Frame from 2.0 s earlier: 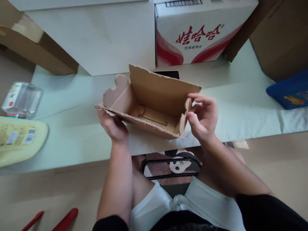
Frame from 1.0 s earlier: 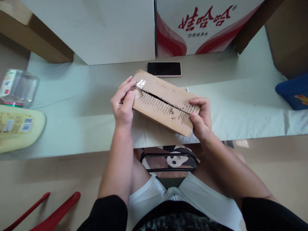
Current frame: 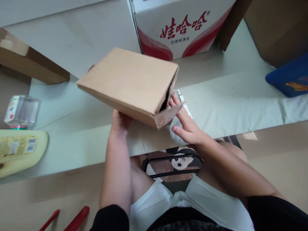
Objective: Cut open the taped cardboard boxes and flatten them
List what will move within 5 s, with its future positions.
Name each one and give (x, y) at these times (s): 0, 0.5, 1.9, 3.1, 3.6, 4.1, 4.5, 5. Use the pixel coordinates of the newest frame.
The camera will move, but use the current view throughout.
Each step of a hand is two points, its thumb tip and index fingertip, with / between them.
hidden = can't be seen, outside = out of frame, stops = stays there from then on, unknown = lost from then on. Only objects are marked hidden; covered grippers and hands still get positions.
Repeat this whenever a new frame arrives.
small brown cardboard box with torn seam: (132, 87) (163, 103) (145, 118) (149, 113) (146, 114) (149, 114) (147, 112) (145, 114)
left hand: (121, 99)/(132, 100) (152, 120)/(153, 136) (124, 116)/(121, 101) (131, 116)/(126, 100) (155, 120)/(150, 115) (151, 119)/(150, 118) (147, 122)/(149, 126) (147, 128)/(146, 133)
right hand: (171, 131)/(166, 101) (183, 115)/(174, 103) (169, 145)/(166, 115) (177, 126)/(171, 112) (171, 128)/(169, 115) (166, 128)/(168, 116) (167, 129)/(164, 115) (169, 134)/(157, 124)

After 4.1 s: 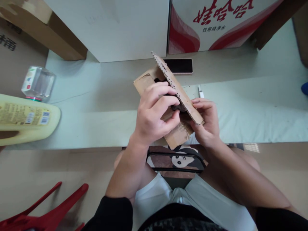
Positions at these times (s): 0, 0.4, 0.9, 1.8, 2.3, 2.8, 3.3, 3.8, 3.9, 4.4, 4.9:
white utility knife: (201, 92) (201, 92) (201, 92) (201, 92) (201, 92) (202, 99) (232, 89) (209, 141) (205, 151) (200, 148) (254, 115)
left hand: (175, 109)/(178, 107) (169, 111)/(174, 115) (167, 118)/(167, 122) (160, 112)/(166, 116) (160, 114)/(162, 121) (168, 110)/(161, 114) (170, 112)/(164, 94) (165, 110)/(161, 97) (164, 110)/(160, 98) (164, 110)/(161, 100) (165, 109)/(161, 101)
right hand: (189, 122)/(193, 109) (188, 123)/(189, 107) (191, 128)/(180, 115) (190, 124)/(180, 115) (189, 124)/(179, 116) (201, 107)/(204, 96) (225, 114)/(217, 101) unknown

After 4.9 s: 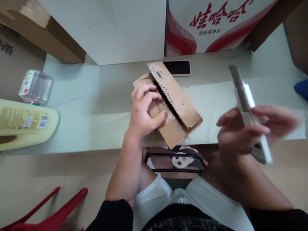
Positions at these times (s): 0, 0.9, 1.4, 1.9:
small brown cardboard box with torn seam: (169, 105) (163, 106) (142, 108) (154, 96)
white utility knife: (250, 116) (203, 104) (207, 100) (207, 100)
left hand: (164, 110)/(161, 103) (158, 112)/(153, 102) (91, 93)/(116, 94) (116, 101)/(121, 102)
right hand: (248, 130)/(232, 108) (198, 116)/(201, 100) (176, 126)/(171, 121) (184, 127)/(180, 101)

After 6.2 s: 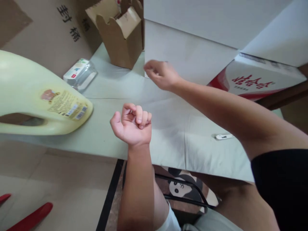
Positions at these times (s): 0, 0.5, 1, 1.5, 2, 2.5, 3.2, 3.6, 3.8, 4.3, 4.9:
small brown cardboard box with clear tape: (120, 35) (114, 47) (176, 120) (250, 130) (238, 140) (231, 139) (224, 139) (208, 117) (215, 115) (216, 109) (207, 127)
left hand: (107, 105)/(133, 112) (91, 108)/(113, 111) unknown
right hand: (147, 72)/(145, 73) (121, 45)/(123, 52) (213, 135)/(216, 134) (247, 143)/(269, 130) (257, 155)/(247, 146) (253, 151)/(242, 145) (253, 151)/(242, 144) (243, 147)/(219, 135) (242, 153)/(225, 134) (234, 148)/(237, 128) (234, 159)/(230, 144)

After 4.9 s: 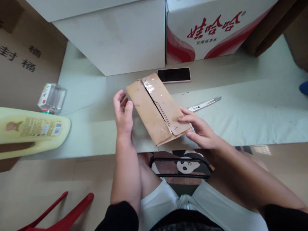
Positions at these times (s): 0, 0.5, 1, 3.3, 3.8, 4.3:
small brown cardboard box with clear tape: (158, 109) (158, 111) (159, 110) (160, 102) stops
white utility knife: (204, 105) (204, 105) (208, 95) hidden hidden (220, 149)
left hand: (133, 102)/(128, 94) (135, 102)/(126, 91) (133, 114)/(120, 90) (174, 128)/(166, 132) (172, 128)/(164, 132) (172, 128)/(164, 130)
right hand: (185, 135)/(177, 121) (194, 113)/(196, 108) (202, 112)/(202, 111) unknown

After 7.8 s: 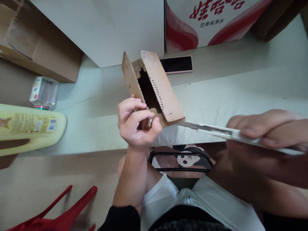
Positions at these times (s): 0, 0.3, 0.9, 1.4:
white utility knife: hidden hidden (208, 103) (211, 97)
left hand: (155, 118)/(153, 118) (153, 115)/(153, 116) (155, 115)/(162, 116) (157, 115)/(167, 116)

